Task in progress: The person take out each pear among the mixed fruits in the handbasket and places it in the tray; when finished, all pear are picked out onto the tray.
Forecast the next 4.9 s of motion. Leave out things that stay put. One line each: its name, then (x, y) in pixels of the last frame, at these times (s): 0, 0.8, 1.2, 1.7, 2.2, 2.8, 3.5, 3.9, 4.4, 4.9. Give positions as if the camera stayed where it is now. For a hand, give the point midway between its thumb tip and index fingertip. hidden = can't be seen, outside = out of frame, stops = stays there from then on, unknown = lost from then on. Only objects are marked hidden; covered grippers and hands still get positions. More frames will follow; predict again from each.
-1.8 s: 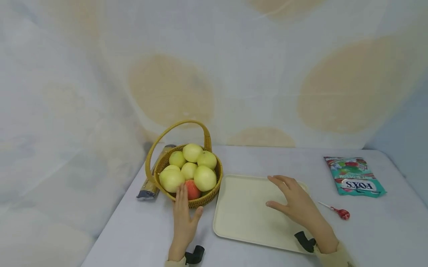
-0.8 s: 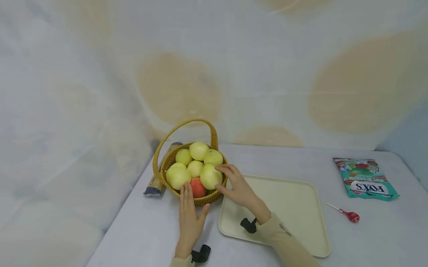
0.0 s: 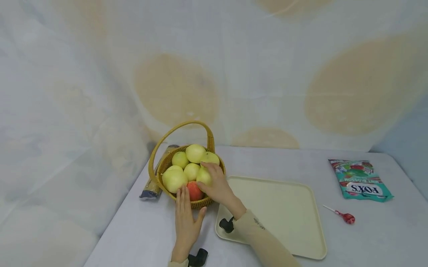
yellow-green pear: (207, 177) (205, 179) (209, 179) (221, 175) (236, 172) (236, 174) (235, 180) stops
right hand: (200, 173) (198, 177) (204, 176) (220, 171) (234, 167) (233, 171) (232, 172) (232, 170) (228, 160) (216, 153)

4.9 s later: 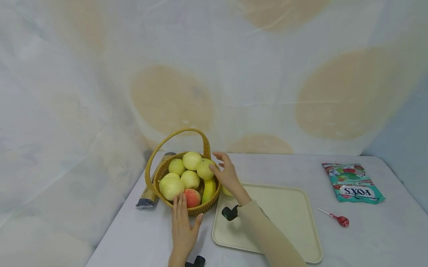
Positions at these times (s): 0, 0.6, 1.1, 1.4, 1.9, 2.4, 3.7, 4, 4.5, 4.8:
yellow-green pear: (206, 169) (206, 169) (204, 170) (203, 172) (202, 172) (207, 170) (248, 172) (251, 177) (251, 183) (251, 186)
right hand: (212, 159) (205, 158) (199, 163) (198, 168) (198, 169) (203, 165) (245, 167) (248, 172) (249, 177) (249, 180)

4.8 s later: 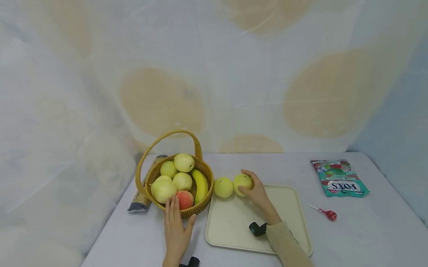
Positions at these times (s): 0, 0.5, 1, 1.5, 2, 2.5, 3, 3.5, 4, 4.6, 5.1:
yellow-green pear: (165, 191) (165, 191) (165, 191) (165, 191) (165, 191) (165, 191) (165, 191) (165, 191) (164, 190) (168, 183) (182, 173)
right hand: (241, 179) (241, 175) (230, 166) (209, 166) (193, 168) (180, 172) (170, 176) (163, 181) (160, 185) (164, 180) (179, 168)

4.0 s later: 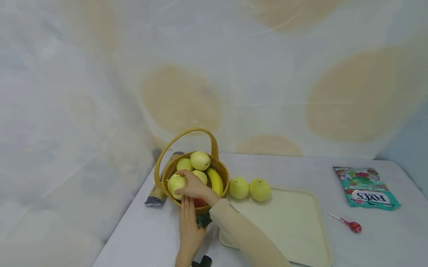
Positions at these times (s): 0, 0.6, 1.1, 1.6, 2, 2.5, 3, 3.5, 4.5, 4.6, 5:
yellow-green pear: (179, 187) (183, 181) (198, 171) (217, 163) (232, 160) (256, 161) (277, 172) (281, 181) (282, 189) stops
right hand: (176, 182) (180, 177) (196, 166) (215, 157) (230, 154) (255, 155) (276, 165) (281, 174) (282, 183) stops

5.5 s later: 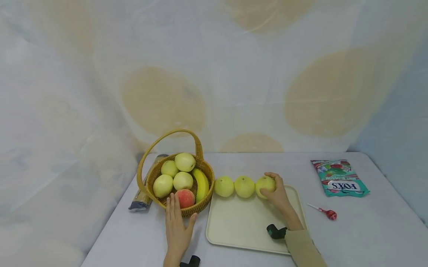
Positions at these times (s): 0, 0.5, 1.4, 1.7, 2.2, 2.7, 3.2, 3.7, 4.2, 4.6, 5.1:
right hand: (264, 181) (264, 175) (235, 156) (220, 157) (205, 160) (196, 161) (190, 163) (184, 168) (181, 170) (178, 176) (178, 176)

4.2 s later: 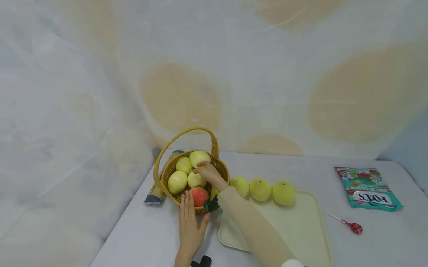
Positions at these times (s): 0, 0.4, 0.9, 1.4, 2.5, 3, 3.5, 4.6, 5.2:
pale yellow pear with stem: (197, 179) (197, 180) (196, 178) (197, 176) (220, 166) (243, 164) (272, 164) (305, 175) (313, 185)
right hand: (196, 168) (192, 174) (192, 174) (196, 168) (222, 160) (246, 158) (274, 158) (309, 167) (317, 178)

